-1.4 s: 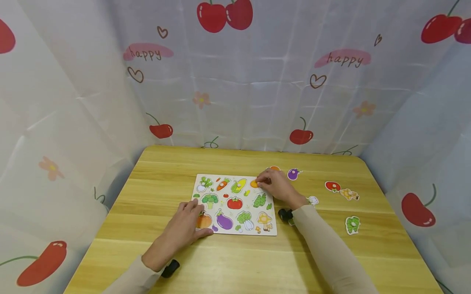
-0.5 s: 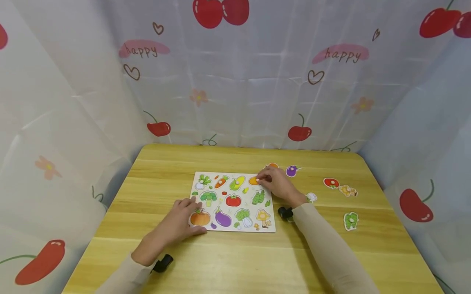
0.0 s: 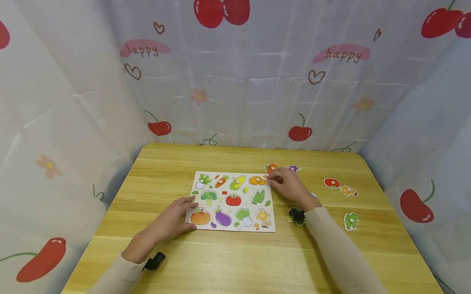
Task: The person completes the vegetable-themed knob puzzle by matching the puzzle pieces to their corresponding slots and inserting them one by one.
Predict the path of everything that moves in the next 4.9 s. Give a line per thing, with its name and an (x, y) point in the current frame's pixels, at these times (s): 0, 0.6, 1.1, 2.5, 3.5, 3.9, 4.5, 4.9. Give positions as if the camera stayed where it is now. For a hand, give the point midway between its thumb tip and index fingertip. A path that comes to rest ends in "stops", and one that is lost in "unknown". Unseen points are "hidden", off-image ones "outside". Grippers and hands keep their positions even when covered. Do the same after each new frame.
green broccoli puzzle piece: (299, 217) (299, 217) (299, 217) (299, 215) (260, 199) (238, 189) (214, 196) (209, 197)
right hand: (269, 182) (289, 187) (307, 213) (303, 216) (266, 200) (245, 194) (223, 194) (211, 196)

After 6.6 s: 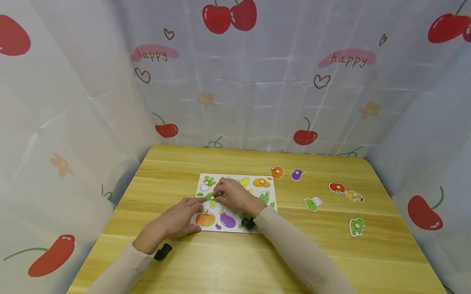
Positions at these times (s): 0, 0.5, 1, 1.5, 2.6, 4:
red tomato puzzle piece: (337, 188) (337, 188) (337, 188) (337, 188) (332, 188) (308, 189)
right hand: (216, 198) (228, 196) (254, 192) (291, 185) (333, 190) (310, 188)

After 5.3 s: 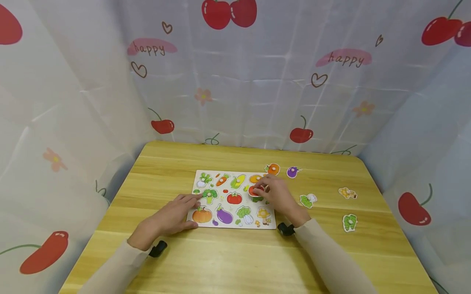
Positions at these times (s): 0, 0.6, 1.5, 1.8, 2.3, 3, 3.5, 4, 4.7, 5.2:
red tomato puzzle piece: (255, 192) (241, 197) (235, 199) stops
right hand: (256, 192) (240, 196) (236, 198) stops

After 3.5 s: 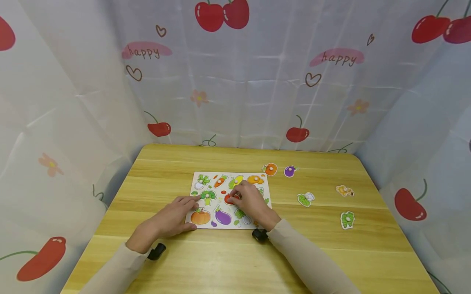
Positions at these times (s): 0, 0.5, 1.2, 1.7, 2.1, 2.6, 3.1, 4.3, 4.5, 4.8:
green pea pod puzzle piece: (347, 220) (347, 220) (347, 220) (347, 220) (347, 220) (347, 220) (347, 220) (347, 220) (339, 215) (327, 211)
right hand: (231, 199) (231, 199) (231, 200) (232, 200) (235, 200) (248, 201) (266, 201) (348, 221) (344, 218) (330, 211)

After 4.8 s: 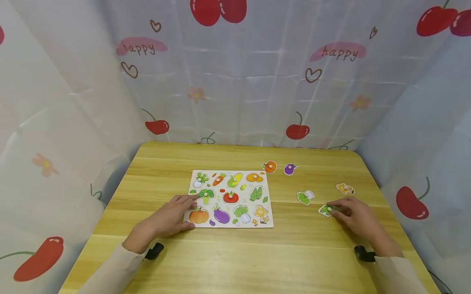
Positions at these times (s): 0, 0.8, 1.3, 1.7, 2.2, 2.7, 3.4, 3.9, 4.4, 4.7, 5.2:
green pea pod puzzle piece: (327, 211) (305, 201) (281, 197) (264, 195) (258, 195) (256, 194) stops
right hand: (330, 210) (309, 203) (282, 197) (267, 195) (260, 193) (258, 193) (257, 194) (256, 194) (257, 194) (258, 193) (264, 181)

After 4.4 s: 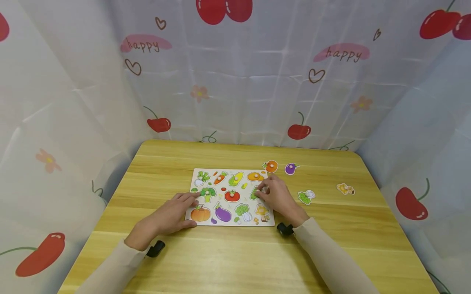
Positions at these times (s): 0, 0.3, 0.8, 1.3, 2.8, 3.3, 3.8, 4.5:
orange pumpkin puzzle piece: (272, 166) (272, 166) (272, 166) (271, 167) (272, 171) (252, 184) (230, 198) (200, 214)
right hand: (259, 193) (260, 192) (266, 181) (272, 168) (275, 170) (255, 185) (232, 199) (204, 215)

